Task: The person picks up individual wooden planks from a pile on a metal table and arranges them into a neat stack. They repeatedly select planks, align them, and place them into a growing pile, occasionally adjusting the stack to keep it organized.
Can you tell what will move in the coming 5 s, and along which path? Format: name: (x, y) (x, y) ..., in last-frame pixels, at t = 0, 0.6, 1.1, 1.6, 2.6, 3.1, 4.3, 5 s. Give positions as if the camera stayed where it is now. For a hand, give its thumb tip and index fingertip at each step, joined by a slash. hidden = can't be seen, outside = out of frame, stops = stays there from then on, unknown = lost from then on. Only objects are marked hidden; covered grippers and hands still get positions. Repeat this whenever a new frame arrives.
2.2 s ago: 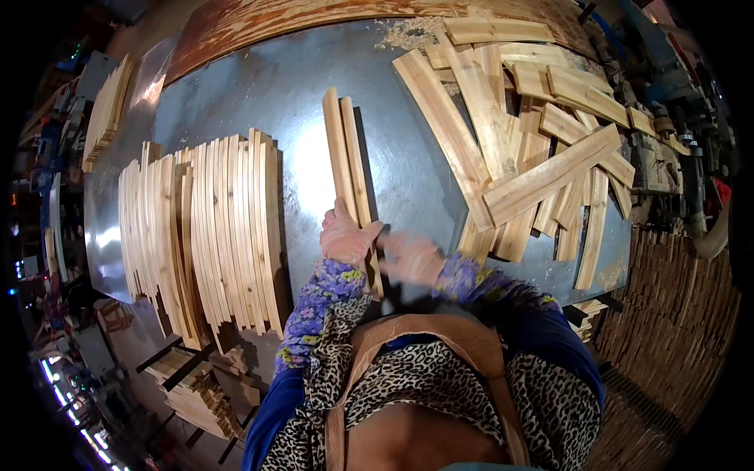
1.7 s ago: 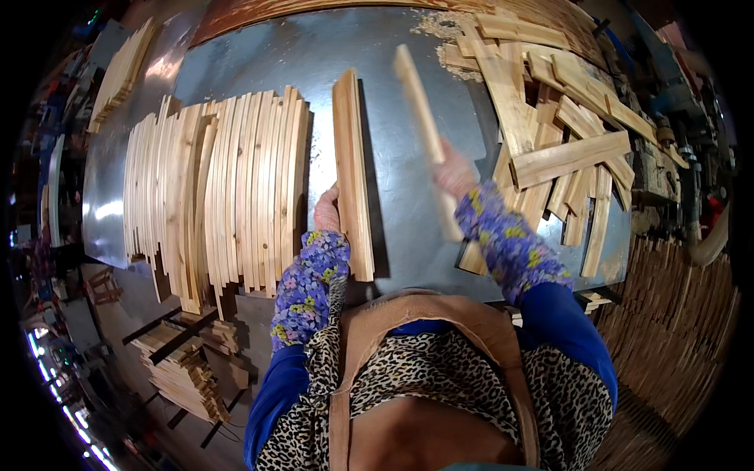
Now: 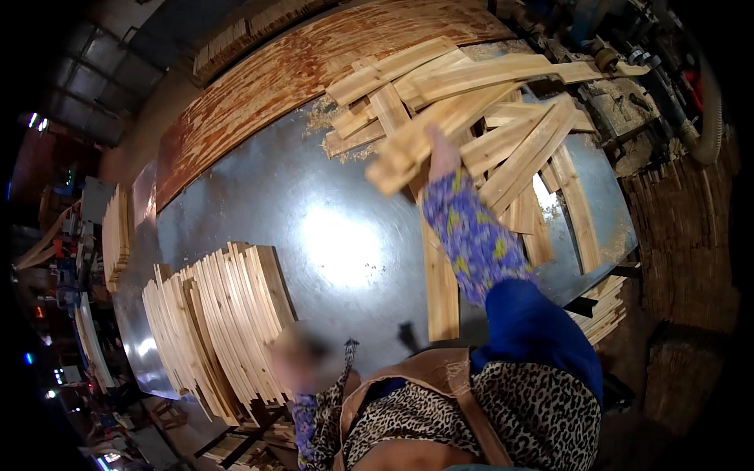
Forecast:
small bunch of wooden planks: (442, 130) (363, 274) (352, 287) (357, 290) (311, 293) (313, 287) stops
pale wooden plank: (389, 68) (389, 68) (389, 68) (389, 68) (294, 151) (272, 145) (337, 273) (340, 267)
pale wooden plank: hidden hidden hidden hidden (401, 86) (401, 86) (307, 164) (361, 231)
left hand: (303, 339)/(277, 329) (373, 296)/(362, 281) (323, 295)/(343, 286) (318, 309)/(331, 298) (286, 208)/(266, 194) (256, 196)/(245, 178) (380, 343)/(365, 321) (352, 330)/(338, 320)
right hand: (438, 129)/(427, 136) (387, 328)/(399, 291) (373, 336)/(377, 308) (360, 303)/(367, 286) (318, 343)/(334, 317) (435, 229)/(442, 205) (376, 151)/(357, 126) (392, 294)/(399, 280)

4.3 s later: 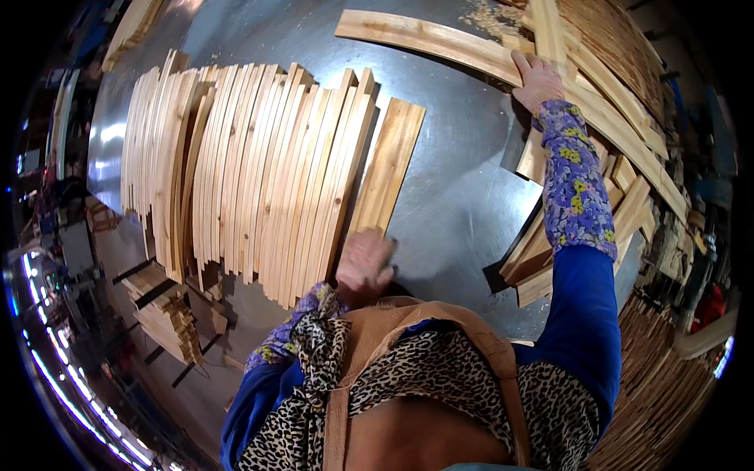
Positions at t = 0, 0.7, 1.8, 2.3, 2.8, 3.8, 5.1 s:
pale wooden plank: (434, 41) (451, 153) hidden hidden hidden hidden hidden
pale wooden plank: hidden (539, 159) (500, 119) (433, 182) (431, 177) (397, 169) hidden
pale wooden plank: hidden hidden hidden (451, 47) (433, 20) (405, 164) hidden
pale wooden plank: hidden hidden (555, 91) (555, 91) (555, 91) (512, 170) (386, 186)
tan wooden plank: hidden hidden hidden hidden hidden (572, 142) (480, 152)
left hand: (388, 272)/(390, 244) (374, 248)/(362, 226) (440, 174)/(429, 133) (422, 237)/(406, 209) (419, 241)/(400, 211) (381, 250)/(364, 219) (382, 250)/(366, 211)
right hand: (515, 91)/(515, 54) (430, 231)/(441, 219) (541, 119)/(556, 130) (395, 268)/(407, 243) (416, 45)/(451, 20) (518, 188)/(512, 177) (482, 162)/(499, 164)

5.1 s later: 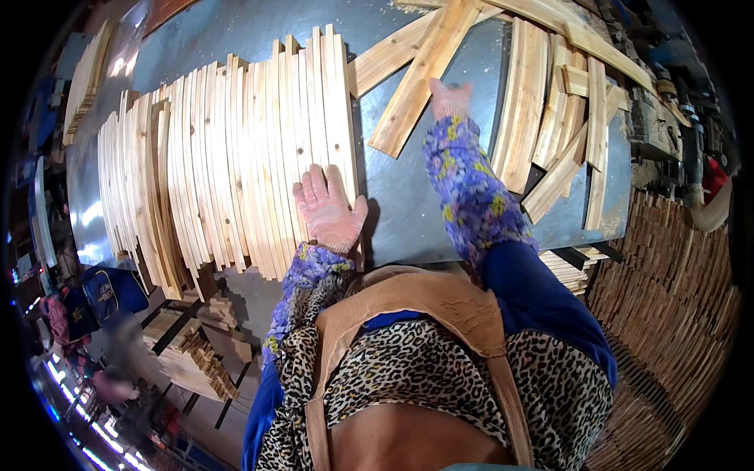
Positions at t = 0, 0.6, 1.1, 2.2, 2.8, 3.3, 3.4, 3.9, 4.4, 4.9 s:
tan wooden plank: (424, 77) (351, 117) (351, 117) hidden hidden hidden hidden hidden hidden hidden
pale wooden plank: (392, 53) (392, 53) (406, 63) (358, 108) (358, 103) hidden hidden hidden hidden hidden
pale wooden plank: hidden (546, 26) (546, 26) (546, 26) (420, 85) (368, 116) (367, 109) hidden hidden hidden
pale wooden plank: hidden hidden hidden hidden (567, 43) (515, 46) (507, 60) (376, 140) (375, 119) hidden
pale wooden plank: hidden hidden hidden (526, 103) (526, 103) (526, 103) (526, 103) (526, 103) (531, 107) (468, 140)
left hand: (361, 200)/(331, 165) (371, 203)/(335, 172) (364, 212)/(329, 176) (381, 204)/(346, 169) (381, 205)/(356, 169) (379, 207)/(370, 172) (396, 207)/(398, 178) (403, 204)/(406, 174) (420, 189)/(413, 167) (460, 187)/(438, 178)
right hand: (431, 86)/(450, 86) (435, 40)/(452, 49) (462, 44)/(462, 50) (389, 104)/(385, 92) (420, 105)/(432, 98) (478, 49)/(484, 50) (482, 66)/(486, 65) (378, 212)/(389, 191) (503, 185)/(526, 169) (519, 170)/(532, 152)

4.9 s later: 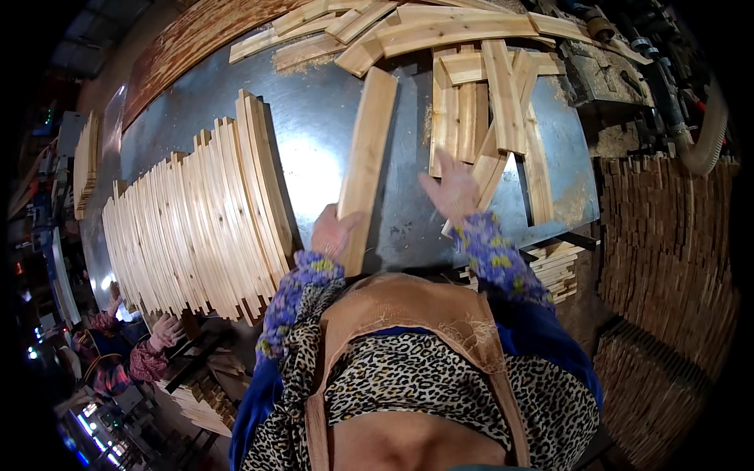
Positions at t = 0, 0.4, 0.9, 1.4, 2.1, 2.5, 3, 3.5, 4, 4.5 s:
pale wooden plank: (366, 168) (283, 181) (283, 179) hidden hidden hidden hidden hidden hidden hidden
wide yellowish wooden plank: (454, 29) (454, 29) (416, 180) (309, 176) (186, 244) (188, 254) stops
pale wooden plank: hidden hidden hidden (372, 161) (390, 152) (336, 174) (262, 203) (262, 203) hidden hidden
tan wooden plank: hidden hidden hidden hidden hidden hidden hidden (252, 181) (475, 208) (419, 367)
left hand: (358, 214)/(346, 211) (301, 242)/(270, 224) (390, 164)/(390, 160) (306, 198)/(289, 188) (205, 259)/(185, 257) (300, 229)/(273, 213) (304, 251)/(273, 237) (277, 239)/(264, 227) (367, 268)/(369, 248) (342, 281)/(348, 268)
right hand: (422, 181)/(437, 159) (447, 130)/(454, 109) (455, 254)/(456, 216) (407, 210)/(381, 176) (403, 185)/(415, 148) (358, 182)/(365, 151) (251, 129)/(249, 107) (267, 180)/(281, 156) (433, 284)/(438, 271) (381, 393)/(381, 399)

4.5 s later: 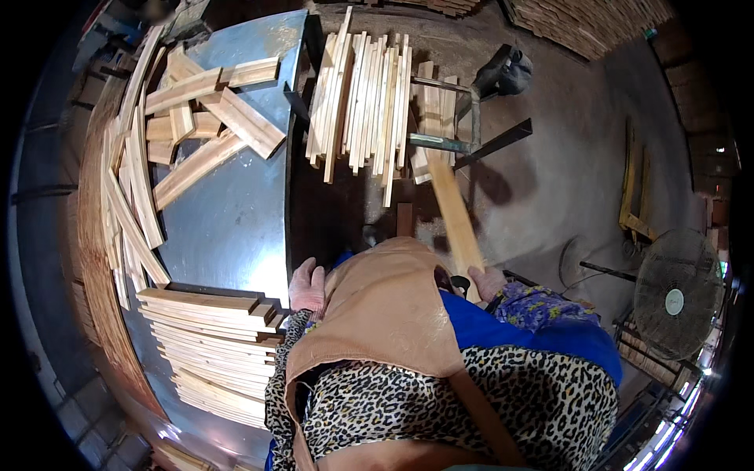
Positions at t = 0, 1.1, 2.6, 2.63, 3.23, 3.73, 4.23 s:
stack of wooden planks: (212, 353) (212, 353) (226, 363) (222, 359) (200, 304) (75, 352) (228, 340)
left hand: (319, 270)/(311, 260) (302, 340)/(294, 333) (316, 374)/(324, 362) (314, 372)/(323, 360) (220, 317)/(225, 328) (167, 455)/(130, 434) (273, 365)/(256, 366)
right hand: (471, 268)/(482, 270) (406, 175)/(408, 179) (202, 279)/(194, 267) (199, 278)/(191, 268) (174, 265)/(176, 266) (101, 297)/(91, 279) (246, 269)/(232, 257)

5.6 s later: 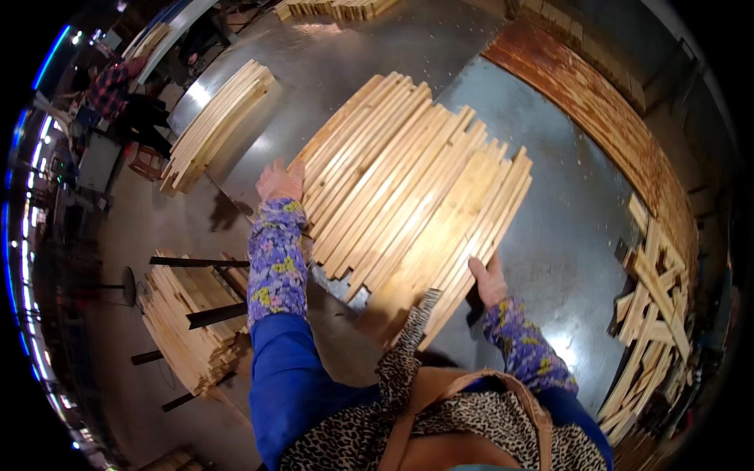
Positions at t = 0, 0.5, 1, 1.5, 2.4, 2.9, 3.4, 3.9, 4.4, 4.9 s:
wide yellowish wooden plank: (434, 247) (440, 243) (367, 228) (281, 192) (296, 195) (296, 190) (286, 180) hidden hidden hidden
stack of wooden planks: (406, 200) (406, 194) (357, 182) (278, 162) (291, 162) (288, 161) (275, 161) (295, 163) stops
tan wooden plank: hidden hidden hidden hidden hidden hidden hidden (612, 324) (571, 287) (580, 285)
pale wooden plank: hidden hidden hidden hidden hidden hidden hidden (664, 323) (664, 323) (624, 326)
left hand: (304, 163)/(281, 159) (323, 168)/(314, 165) (278, 176)/(262, 171) (218, 180)/(206, 182) (222, 164)/(229, 163) (224, 169)/(224, 173) (193, 190)/(190, 185) (362, 237)/(353, 220) (525, 332)/(524, 294) (525, 318)/(531, 288)
right hand: (471, 258)/(485, 238) (485, 247)/(490, 237) (441, 221)/(445, 217) (346, 180)/(358, 168) (361, 192)/(379, 181) (349, 194)/(369, 182) (323, 186)/(328, 186) (574, 296)/(587, 294) (570, 329)/(576, 320) (597, 298)/(620, 294)

